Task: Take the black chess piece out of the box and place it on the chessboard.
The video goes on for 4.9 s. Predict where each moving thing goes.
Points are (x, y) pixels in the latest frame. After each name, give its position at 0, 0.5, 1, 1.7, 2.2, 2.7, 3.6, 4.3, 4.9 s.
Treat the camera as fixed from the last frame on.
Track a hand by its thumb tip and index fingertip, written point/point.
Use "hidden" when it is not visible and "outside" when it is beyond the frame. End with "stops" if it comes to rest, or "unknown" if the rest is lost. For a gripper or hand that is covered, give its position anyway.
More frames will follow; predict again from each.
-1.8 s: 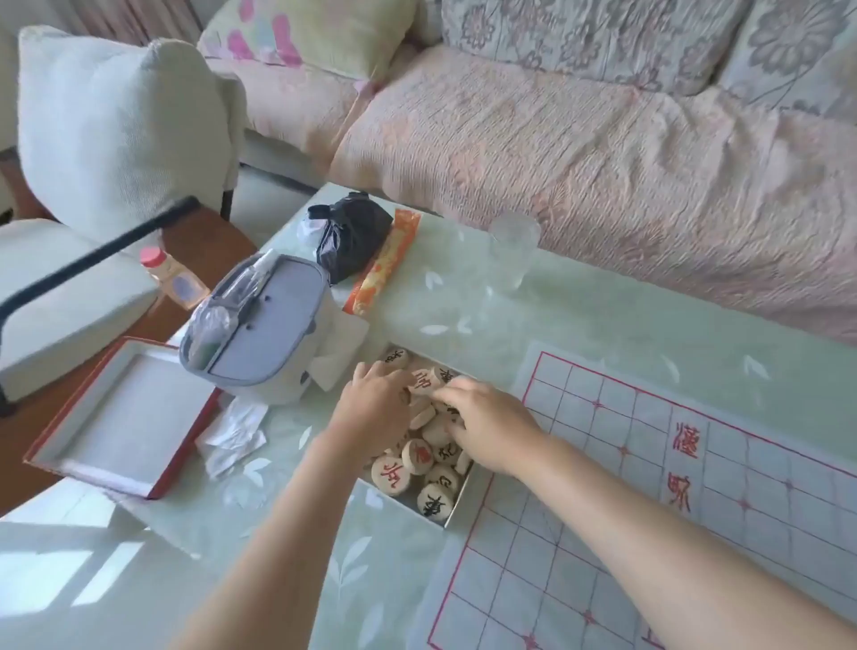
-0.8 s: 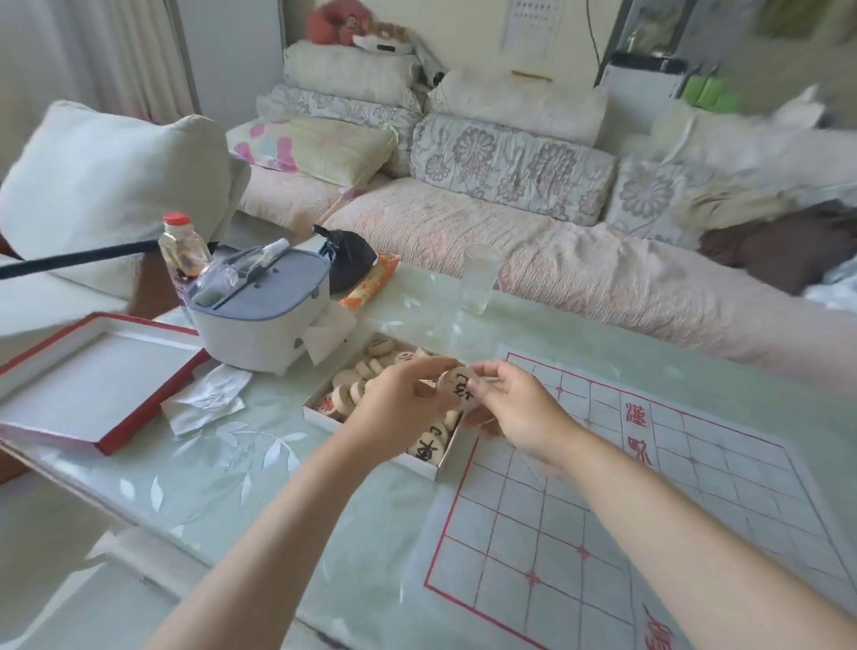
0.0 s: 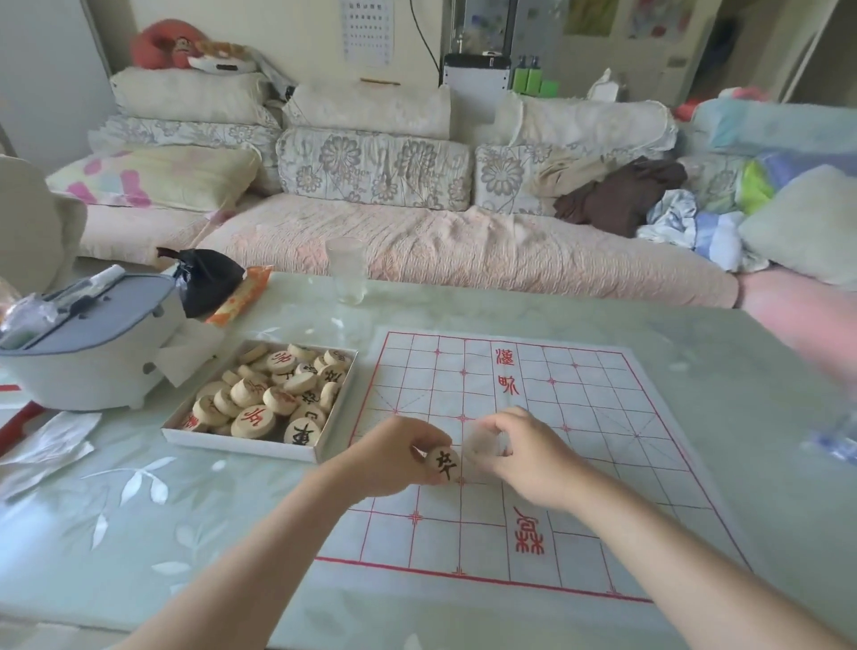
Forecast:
round wooden chess piece, black cannon character: (483, 441) (482, 447) (561, 432) (588, 356) (575, 362) stops
round wooden chess piece, black soldier character: (443, 462) (439, 459) (501, 442) (522, 404) (522, 388) (522, 374) (537, 330) (541, 343) (541, 343)
left hand: (445, 479)/(452, 447) (443, 476)/(456, 432) (516, 462)/(511, 426) (533, 411)/(536, 383) (540, 394)/(524, 372) (520, 369)/(510, 366) (477, 393)/(468, 367) (296, 379)/(299, 360) (278, 383)/(274, 390)
right hand: (470, 453)/(470, 425) (474, 453)/(472, 413) (549, 430)/(552, 417) (581, 352)/(590, 351) (562, 364)/(552, 355) (519, 381)/(528, 370) (527, 333)/(525, 334) (317, 375)/(308, 369) (304, 360)/(286, 352)

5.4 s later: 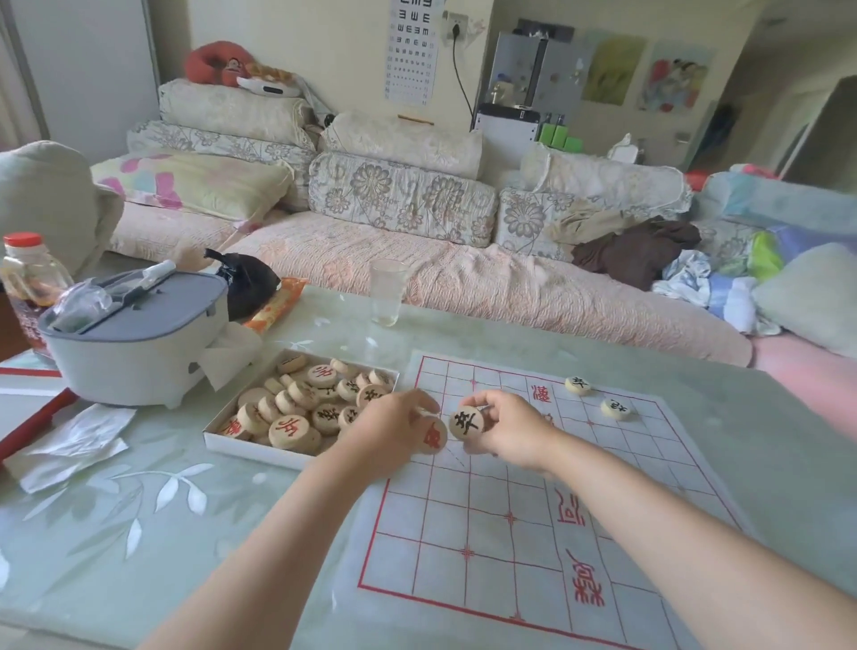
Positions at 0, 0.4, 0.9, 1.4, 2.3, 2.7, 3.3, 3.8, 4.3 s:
round wooden chess piece, black soldier character: (466, 422) (539, 476) (578, 452) (588, 418) stops
round wooden chess piece, red chariot character: (430, 436) (487, 480) (517, 470) (538, 446) (471, 459) (372, 555) (366, 576) stops
round wooden chess piece, black chariot character: (348, 452) (348, 452) (348, 452) (348, 452) hidden hidden hidden hidden (319, 395)
left hand: (426, 416)/(436, 408) (486, 455)/(498, 459) (516, 449)/(525, 449) (528, 439)/(537, 426) (464, 448)/(460, 448) (333, 486)/(344, 456) (318, 440)/(332, 434) (332, 438)/(329, 421) (298, 387)/(310, 371)
right hand: (465, 452)/(462, 413) (535, 491)/(532, 469) (573, 447)/(581, 442) (587, 416)/(593, 412) (460, 476)/(471, 454) (361, 583)/(372, 539) (361, 458)/(349, 455) (346, 448)/(342, 435) (356, 428)/(332, 405)

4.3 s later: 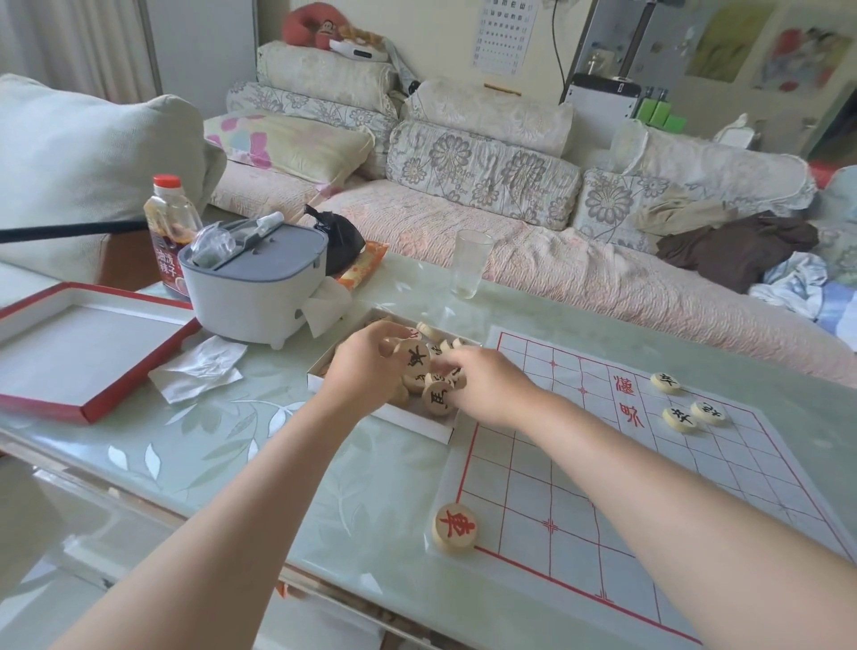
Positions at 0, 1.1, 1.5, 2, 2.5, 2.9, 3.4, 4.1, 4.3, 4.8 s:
round wooden chess piece, black horse character: (439, 394) (623, 485) (658, 492) outside outside stops
round wooden chess piece, black chariot character: (415, 355) (584, 449) (621, 469) (785, 566) (824, 585) outside outside hidden hidden hidden
left hand: (401, 344)/(413, 330) (580, 431)/(611, 438) (631, 451)/(648, 456) (806, 551)/(825, 550) (846, 585)/(854, 574) outside outside/(854, 622) (738, 523)/(723, 502) (613, 440)/(607, 430) (406, 366)/(417, 356)
right hand: (449, 391)/(427, 366) (632, 488)/(623, 471) (657, 495)/(657, 468) outside outside outside outside (807, 549)/(795, 543) (668, 475)/(658, 466) (458, 380)/(444, 357)

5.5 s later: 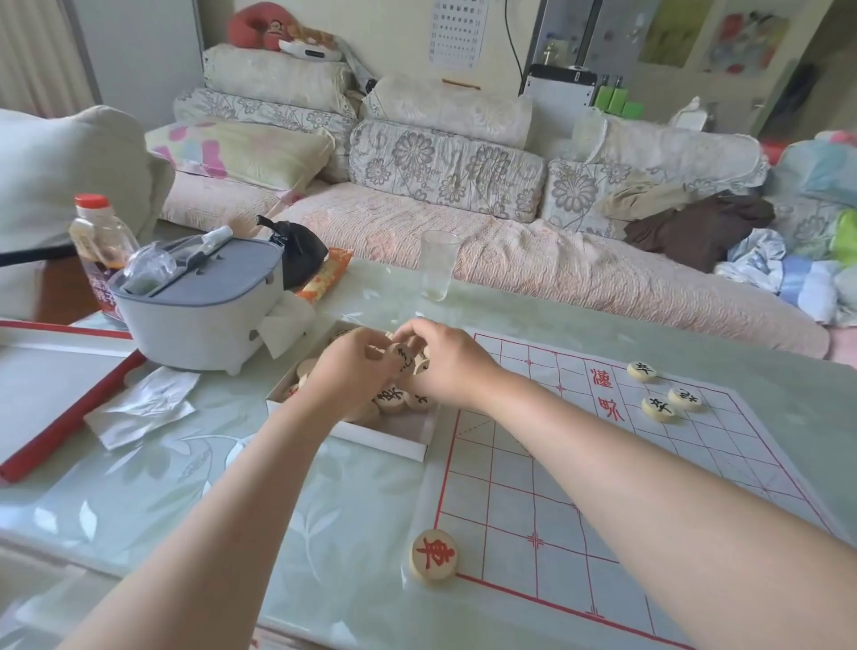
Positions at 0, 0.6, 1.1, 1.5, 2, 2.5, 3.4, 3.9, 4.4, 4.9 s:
round wooden chess piece, black cannon character: (402, 358) (371, 358) (493, 368) (626, 461) (629, 470) (677, 454) (700, 433) (725, 451) (781, 580) (798, 613)
round wooden chess piece, black elephant character: (390, 398) (395, 387) (538, 395) (674, 458) (687, 476) (773, 443) (767, 438) stops
left hand: (400, 350)/(394, 346) (354, 342)/(360, 337) (492, 357)/(504, 344) (635, 443)/(646, 443) (665, 499)/(655, 461) (709, 477)/(705, 446) (733, 450)/(728, 418) (745, 463)/(735, 446) (741, 556)/(741, 533) (747, 575)/(740, 542)
right hand: (396, 375)/(396, 344) (380, 393)/(384, 357) (527, 396)/(527, 371) (662, 462)/(660, 437) (688, 478)/(672, 453) (774, 441)/(777, 433) (739, 423)/(731, 418) (745, 471)/(751, 446) (817, 606)/(791, 560) (833, 646)/(791, 572)

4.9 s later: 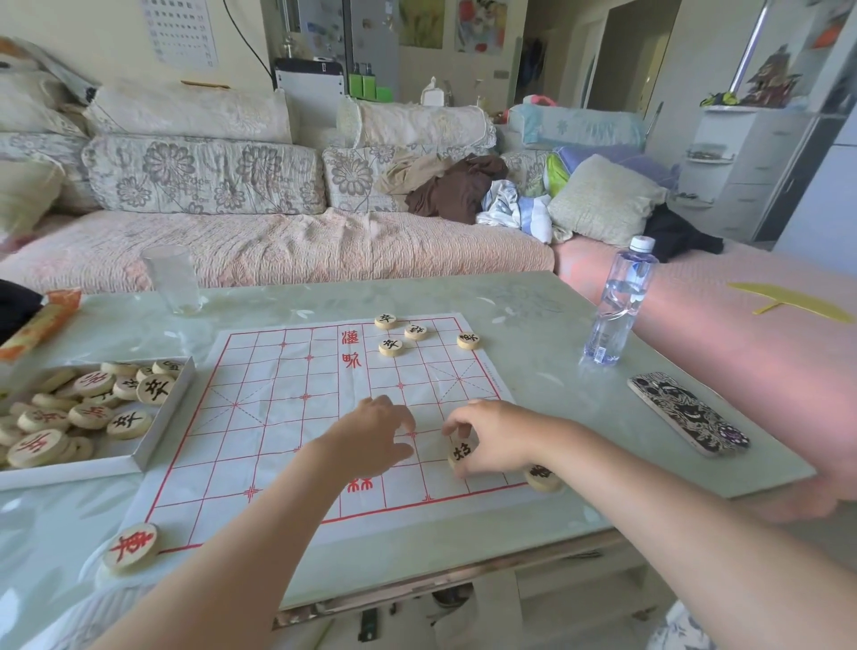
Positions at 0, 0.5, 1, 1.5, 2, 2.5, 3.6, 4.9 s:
round wooden chess piece, black soldier character: (129, 423) (129, 423) (129, 423) (129, 423) (123, 426) (161, 373) (400, 377) (398, 377)
round wooden chess piece, black soldier character: (155, 389) (155, 389) (155, 388) (129, 387) (100, 390) (118, 351) (351, 393) (414, 425)
left hand: (413, 444)/(416, 423) (258, 393)/(263, 383) (82, 399)/(110, 373) (96, 396)/(110, 367) (61, 375)/(75, 361) (84, 343)/(97, 331) (334, 382)/(340, 376) (364, 445)/(361, 413)
right hand: (453, 465)/(441, 429) (300, 393)/(294, 390) (148, 380)/(135, 369) (148, 394)/(136, 386) (106, 439)/(116, 404) (143, 384)/(155, 369) (391, 379)/(392, 371) (395, 432)/(400, 422)

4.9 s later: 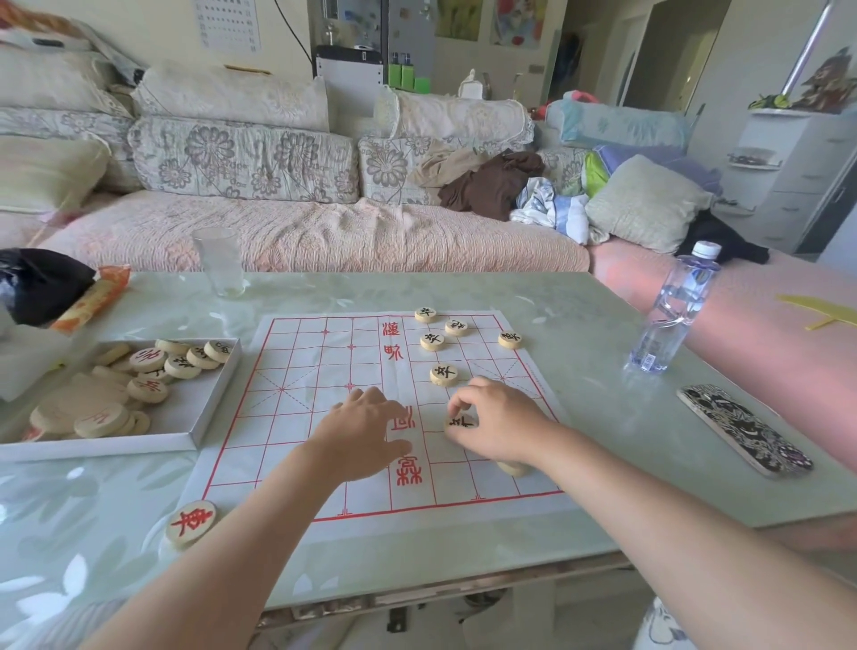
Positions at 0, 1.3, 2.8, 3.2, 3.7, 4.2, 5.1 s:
round wooden chess piece, black soldier character: hidden hidden (196, 357) (210, 342) (360, 349) (439, 382) (480, 487)
round wooden chess piece, black horse character: hidden hidden (131, 357) (149, 349) (315, 381) (376, 416) (425, 426)
left hand: (415, 439)/(410, 406) (150, 373)/(153, 349) (106, 354)/(126, 334) (130, 348)/(141, 327) (307, 365)/(322, 361) (382, 422)/(387, 396) (427, 448)/(436, 412)
right hand: (446, 428)/(450, 418) (218, 356)/(209, 339) (192, 365)/(183, 342) (197, 351)/(201, 334) (348, 357)/(350, 338) (433, 395)/(428, 368) (486, 497)/(467, 464)

